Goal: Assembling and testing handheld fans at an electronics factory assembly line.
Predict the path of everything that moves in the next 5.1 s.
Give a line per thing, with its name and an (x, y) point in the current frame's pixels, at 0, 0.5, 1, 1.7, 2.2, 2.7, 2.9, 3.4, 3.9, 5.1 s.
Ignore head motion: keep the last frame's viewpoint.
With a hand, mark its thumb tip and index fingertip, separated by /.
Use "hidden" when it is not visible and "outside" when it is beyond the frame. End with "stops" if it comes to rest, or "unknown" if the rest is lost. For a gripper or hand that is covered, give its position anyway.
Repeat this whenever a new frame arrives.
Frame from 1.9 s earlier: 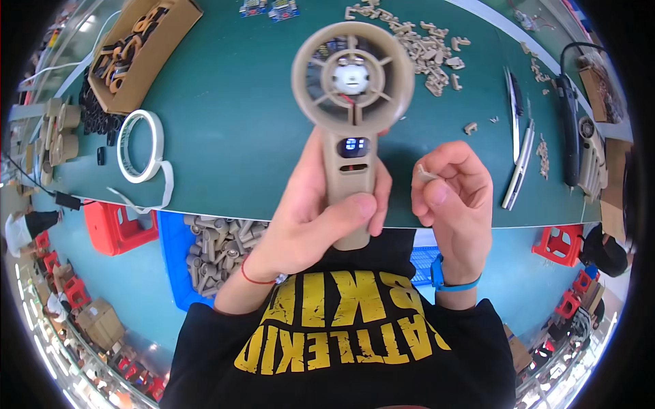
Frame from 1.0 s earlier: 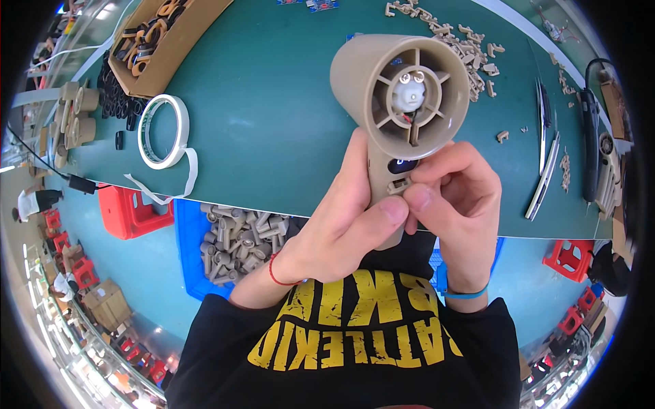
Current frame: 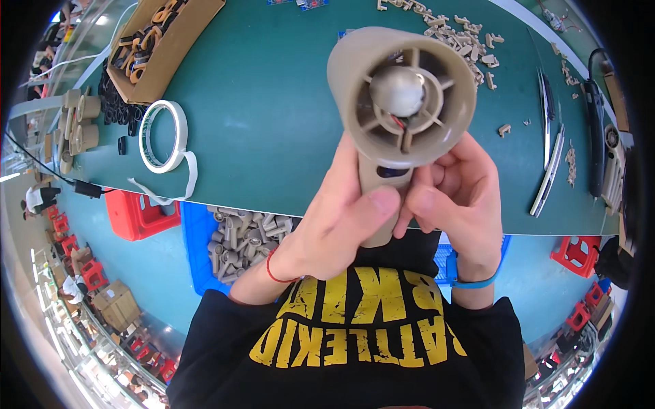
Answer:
beige handheld fan with display: (395, 138) (397, 129) (391, 128) (393, 128) (373, 106) (405, 178) hidden (579, 347) (435, 149) (267, 157)
left hand: (396, 191)/(397, 122) (388, 178)/(394, 121) (397, 183)/(400, 124) (393, 176)/(401, 127) (396, 176)/(394, 110) (399, 269)/(418, 185) (394, 254)/(420, 188) (424, 244)/(450, 201) (436, 235)/(419, 151) (296, 212)/(198, 100)
right hand: (413, 190)/(418, 156) (424, 181)/(420, 152) (427, 182)/(414, 151) (433, 176)/(414, 151) (432, 184)/(415, 145) (484, 265)/(410, 215) (557, 356)/(594, 283) (571, 350)/(596, 309) (400, 244)/(436, 180) unknown

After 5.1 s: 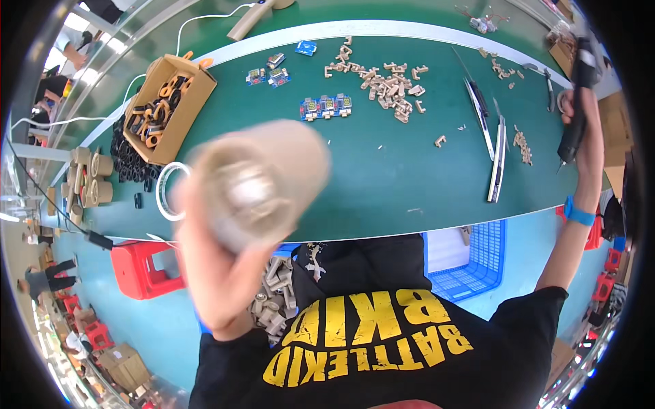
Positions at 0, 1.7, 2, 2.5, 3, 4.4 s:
beige handheld fan with display: (256, 189) (359, 190) stops
black electric screwdriver: (579, 100) (385, 147) (405, 147) (406, 140) (400, 141) (426, 148)
left hand: (280, 225)/(210, 156) (349, 220)/(342, 159) stops
right hand: (585, 91)/(569, 79) (478, 204)/(433, 180) (500, 204)/(452, 216) (503, 179)/(473, 213) (493, 183)/(467, 220) (520, 199)/(518, 191)

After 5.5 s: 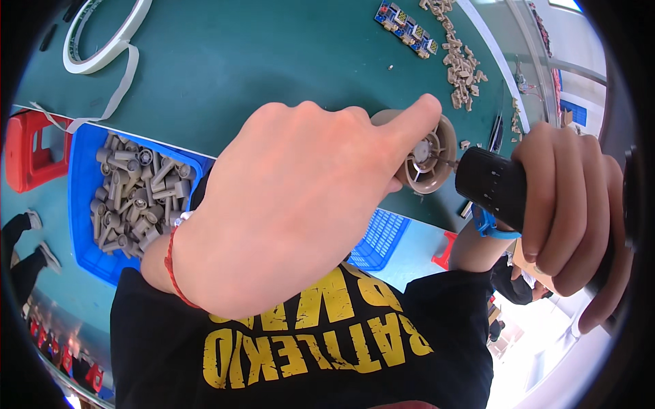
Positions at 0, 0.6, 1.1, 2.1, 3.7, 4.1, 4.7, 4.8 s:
beige handheld fan with display: (421, 155) (419, 155) (417, 154) (53, 342) hidden hidden hidden hidden
black electric screwdriver: (548, 207) (545, 206) (548, 198) (559, 219) hidden (529, 258) (509, 230) (502, 209)
right hand: (581, 305)/(576, 325) (565, 311)/(562, 331) (601, 288)/(596, 277) (578, 238)/(562, 194) unknown

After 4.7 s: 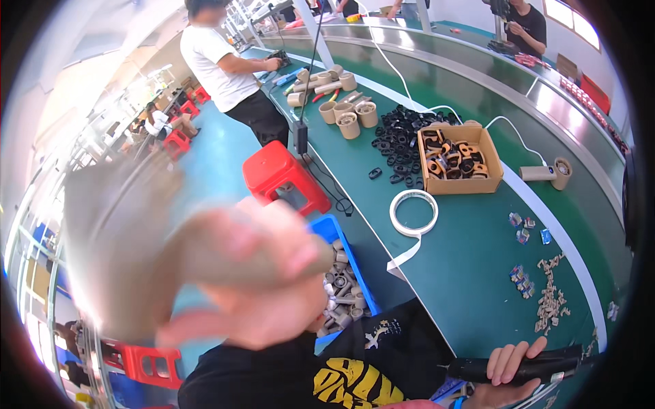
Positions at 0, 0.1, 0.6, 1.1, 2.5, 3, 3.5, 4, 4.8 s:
beige handheld fan with display: (169, 251) (178, 382) (476, 264) (172, 328) (209, 55) (253, 75) (193, 46) (192, 50) (197, 108)
black electric screwdriver: (517, 366) (519, 360) (521, 357) stops
left hand: (167, 383)/(178, 286) outside/(150, 329) (477, 283)/(479, 241) (245, 384)/(231, 308) (212, 43)/(198, 53) (253, 67)/(251, 62) (202, 44)/(185, 52) (203, 50)/(183, 53) (199, 103)/(186, 111)
right hand: (533, 397)/(532, 351) (539, 383)/(532, 344) (547, 355)/(539, 337) (552, 356)/(546, 337) (555, 356)/(544, 331) (557, 350)/(544, 330) (557, 350)/(545, 330) (551, 343)/(546, 329) (550, 345)/(547, 326)

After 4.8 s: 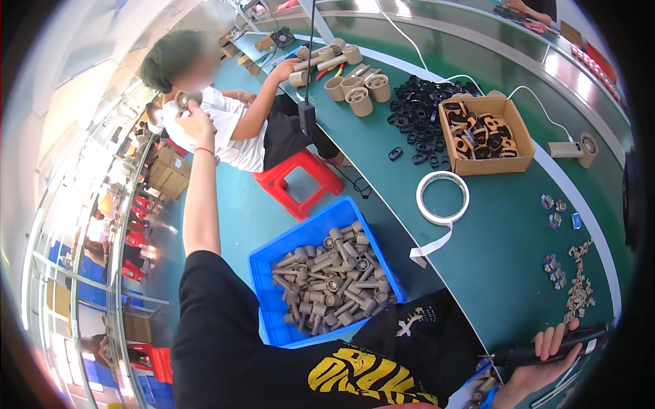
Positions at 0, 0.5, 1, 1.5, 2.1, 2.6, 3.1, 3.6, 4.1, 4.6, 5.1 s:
beige handheld fan with display: (188, 103) (173, 94) (175, 84) (177, 75) (179, 74) (174, 74) (194, 91) (204, 72) (225, 40) stops
left hand: (189, 98)/(178, 109) (180, 84)/(166, 93) (176, 69)/(168, 78) (185, 76)/(174, 82) (176, 69)/(170, 80) (176, 73)/(173, 85) (199, 78)/(192, 82) (242, 82)/(243, 81) (428, 336)/(453, 327) (331, 165)/(329, 144) (440, 314)/(452, 310)
right hand: (576, 338)/(575, 318) (579, 336)/(579, 315) (588, 338)/(579, 314) (588, 338)/(578, 314) (581, 335)/(580, 318) (583, 332)/(582, 313) (588, 332)/(580, 311) (581, 329)/(578, 313) (589, 331)/(579, 313) stops

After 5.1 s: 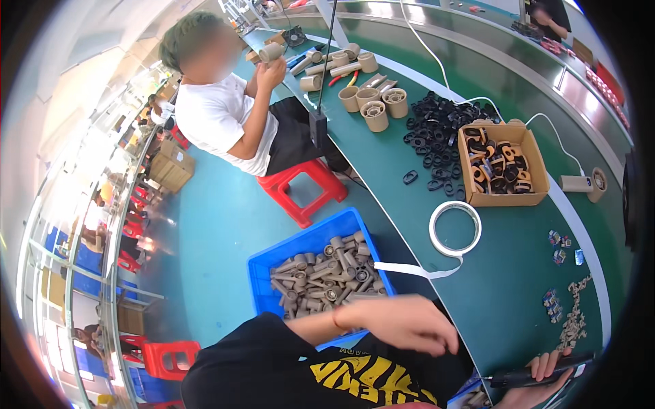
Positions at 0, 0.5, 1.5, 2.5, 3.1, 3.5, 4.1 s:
black electric screwdriver: (542, 372) (531, 382) (512, 407) (544, 399) outside outside hidden
left hand: (442, 345)/(453, 341) (471, 402)/(488, 376) outside outside outside outside (438, 355)/(452, 343)

